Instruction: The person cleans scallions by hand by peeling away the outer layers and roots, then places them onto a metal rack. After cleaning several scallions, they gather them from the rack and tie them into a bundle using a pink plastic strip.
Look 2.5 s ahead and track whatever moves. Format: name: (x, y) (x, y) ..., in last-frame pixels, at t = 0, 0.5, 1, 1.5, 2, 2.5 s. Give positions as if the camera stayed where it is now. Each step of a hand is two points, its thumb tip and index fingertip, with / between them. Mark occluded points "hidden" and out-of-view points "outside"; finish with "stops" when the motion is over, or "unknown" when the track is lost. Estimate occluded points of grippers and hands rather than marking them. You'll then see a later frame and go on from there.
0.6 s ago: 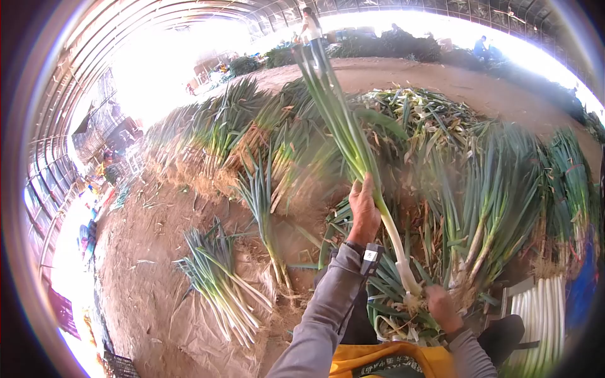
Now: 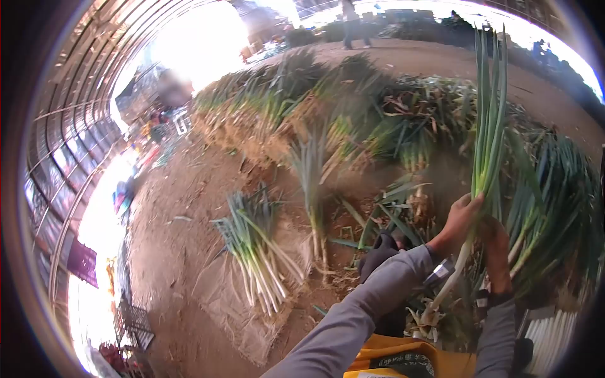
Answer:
long scallion with green leaves and white stalk: (478, 197) (492, 206) (483, 209) (454, 183) (431, 178) (445, 193)
left hand: (480, 192)/(483, 193) (492, 205)/(497, 203) (488, 205)/(486, 187) (462, 170)/(443, 147) (432, 158)/(413, 140) (441, 158)/(426, 140)
right hand: (483, 227)/(481, 221) (487, 230)/(490, 224) (488, 224)/(490, 222) (485, 262)/(490, 254) (456, 301)/(457, 297) (456, 280)/(473, 266)

